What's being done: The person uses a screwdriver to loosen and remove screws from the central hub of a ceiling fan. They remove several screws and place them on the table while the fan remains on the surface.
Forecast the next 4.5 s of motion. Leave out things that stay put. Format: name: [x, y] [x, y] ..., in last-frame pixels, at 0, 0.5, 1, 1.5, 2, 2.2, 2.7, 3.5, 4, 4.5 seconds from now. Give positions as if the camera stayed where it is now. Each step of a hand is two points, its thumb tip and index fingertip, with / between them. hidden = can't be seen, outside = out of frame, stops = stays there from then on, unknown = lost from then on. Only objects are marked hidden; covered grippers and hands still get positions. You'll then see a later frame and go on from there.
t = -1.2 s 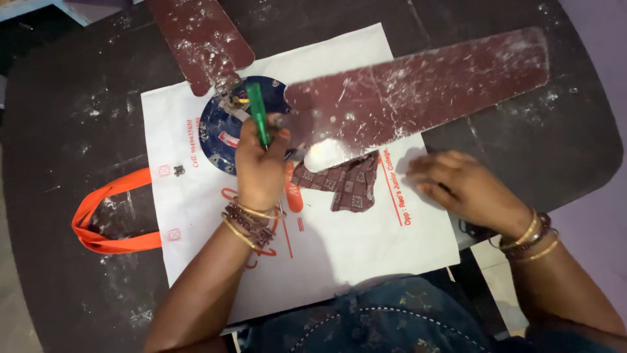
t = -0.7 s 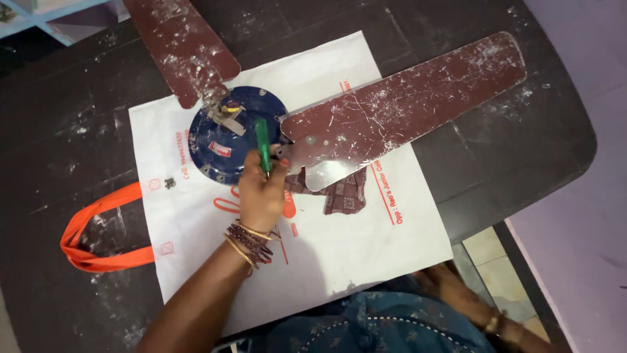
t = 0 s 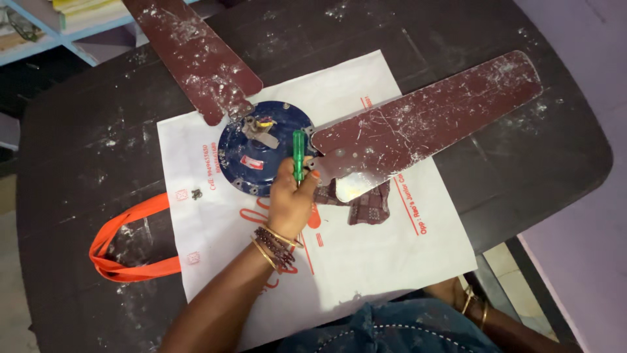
green-handled screwdriver: [298, 160] [293, 161] [278, 169] [108, 321] outside [88, 349] [95, 342] [232, 214] [230, 164] [256, 152]
maroon fan blade: [423, 126] [419, 126] [410, 139] [306, 135] [152, 160] [136, 174] [134, 186] [126, 183] stops
left hand: [315, 174]/[308, 163] [313, 172]/[307, 159] [298, 186]/[297, 179] [134, 317]/[138, 295] [97, 337]/[88, 329] [104, 330]/[96, 324] [107, 325]/[102, 316] [258, 217]/[232, 208] [253, 169]/[234, 160] [263, 149]/[239, 123]
right hand: [406, 261]/[405, 245] [408, 268]/[405, 250] [468, 218]/[458, 168] [381, 128]/[374, 105] [256, 186]/[233, 151] [253, 181]/[232, 154] [260, 169]/[252, 121] [252, 181]/[241, 129] [267, 188]/[243, 166] [322, 141]/[293, 102]

